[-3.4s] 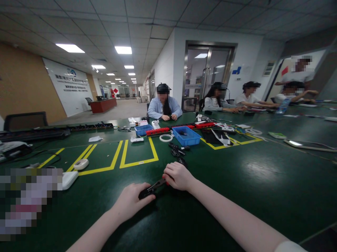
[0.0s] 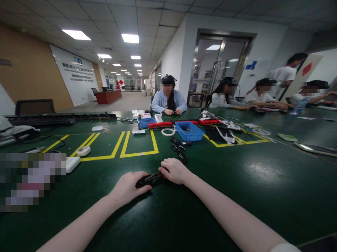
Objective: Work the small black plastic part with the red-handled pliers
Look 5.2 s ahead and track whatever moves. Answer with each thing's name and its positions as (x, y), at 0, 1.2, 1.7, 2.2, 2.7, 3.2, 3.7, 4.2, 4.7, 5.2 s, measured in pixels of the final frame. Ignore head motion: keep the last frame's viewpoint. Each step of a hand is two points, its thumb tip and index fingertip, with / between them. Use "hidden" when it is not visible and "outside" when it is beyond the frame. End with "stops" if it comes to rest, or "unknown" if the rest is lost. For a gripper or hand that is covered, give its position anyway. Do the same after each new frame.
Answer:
left hand: (150, 186)/(150, 178) (152, 189)/(150, 180) (151, 189)/(150, 179) (152, 188)/(150, 179) (151, 189)/(151, 178) (153, 188)/(150, 180) (152, 188)/(149, 180) (151, 186)/(148, 178) (150, 186)/(148, 176) (145, 180)/(149, 171)

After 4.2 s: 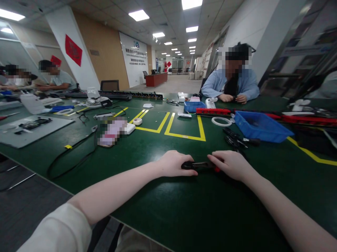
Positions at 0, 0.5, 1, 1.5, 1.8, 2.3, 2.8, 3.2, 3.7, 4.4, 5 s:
red-handled pliers: (212, 165) (214, 165) (213, 164) (214, 164) (211, 163) (209, 161) (204, 165) (206, 164) (205, 166) stops
left hand: (197, 174)/(193, 164) (196, 173)/(194, 163) (190, 166)/(196, 158) (190, 165)/(197, 158) (192, 166)/(193, 163) (193, 170)/(195, 166) (194, 170)/(196, 167) (193, 169)/(194, 165) (193, 170)/(193, 165) (196, 169)/(194, 167) (193, 164)/(191, 165)
right hand: (208, 155)/(216, 166) (210, 155)/(217, 164) (210, 155)/(217, 164) (213, 155)/(215, 158) (205, 167)/(208, 161) (205, 164)/(207, 162) (201, 169)/(204, 167) (202, 167)/(206, 165) (203, 169)/(205, 168) (202, 172)/(204, 168) (201, 171)/(206, 169)

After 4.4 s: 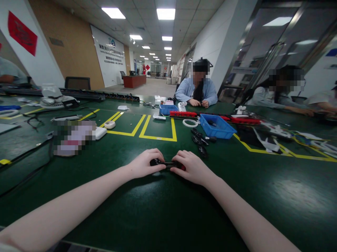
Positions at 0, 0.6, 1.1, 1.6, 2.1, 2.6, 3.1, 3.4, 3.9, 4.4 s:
red-handled pliers: (174, 165) (174, 165) (179, 164) (175, 158) (175, 159) (176, 158) (176, 158) (176, 159) (179, 157) (179, 157)
small black plastic part: (156, 162) (158, 162) (157, 162) (151, 157) (150, 156) (152, 158) (154, 158) stops
left hand: (165, 167)/(164, 165) (163, 162)/(162, 164) (162, 162)/(162, 164) (159, 155)/(159, 157) (159, 155)/(158, 157) (158, 163)/(161, 157) (158, 163)/(162, 157) (159, 162)/(162, 157) (170, 183)/(180, 181) (159, 165)/(163, 157)
right hand: (171, 169)/(173, 164) (170, 168)/(174, 165) (178, 171)/(182, 159) (177, 164)/(177, 154) (176, 164)/(177, 156) (177, 164)/(177, 155) (188, 153)/(179, 151) (193, 153)/(181, 152) (177, 152)/(157, 151) (179, 149)/(162, 148)

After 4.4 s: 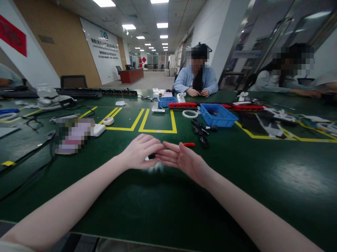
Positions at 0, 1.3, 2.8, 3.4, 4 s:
right hand: (178, 139)/(161, 140) (175, 158)/(178, 151) (175, 158)/(177, 150) (176, 156)/(178, 150) (174, 154)/(178, 148)

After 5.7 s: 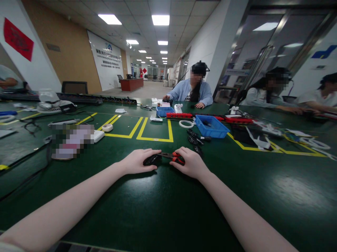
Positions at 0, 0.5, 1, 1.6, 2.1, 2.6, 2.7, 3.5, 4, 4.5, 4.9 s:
left hand: (156, 168)/(162, 151) (156, 165)/(162, 153) (156, 165)/(161, 154) (156, 165)/(161, 154) (156, 165)/(161, 155) (156, 166)/(161, 155) (156, 165)/(161, 155) (155, 164)/(161, 155) (153, 162)/(160, 156) (149, 158)/(158, 157) (148, 158)/(157, 159)

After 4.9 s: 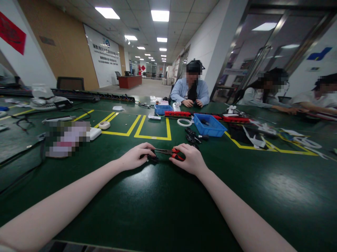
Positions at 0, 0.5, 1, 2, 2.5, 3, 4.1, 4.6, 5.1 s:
red-handled pliers: (172, 153) (172, 153) (171, 155) (170, 157) (170, 157) (170, 158) stops
left hand: (146, 156)/(155, 157) (151, 160)/(155, 159) (148, 157)/(154, 160) (148, 157)/(152, 159) (147, 158)/(153, 159) (147, 157)/(153, 160) (145, 156)/(153, 158) (153, 166)/(156, 160) (152, 167)/(157, 159)
right hand: (171, 158)/(173, 150) (171, 159)/(173, 151) (170, 162)/(171, 154) (169, 164)/(170, 154) (169, 163)/(171, 154) (170, 163)/(171, 155) (168, 166)/(170, 158) stops

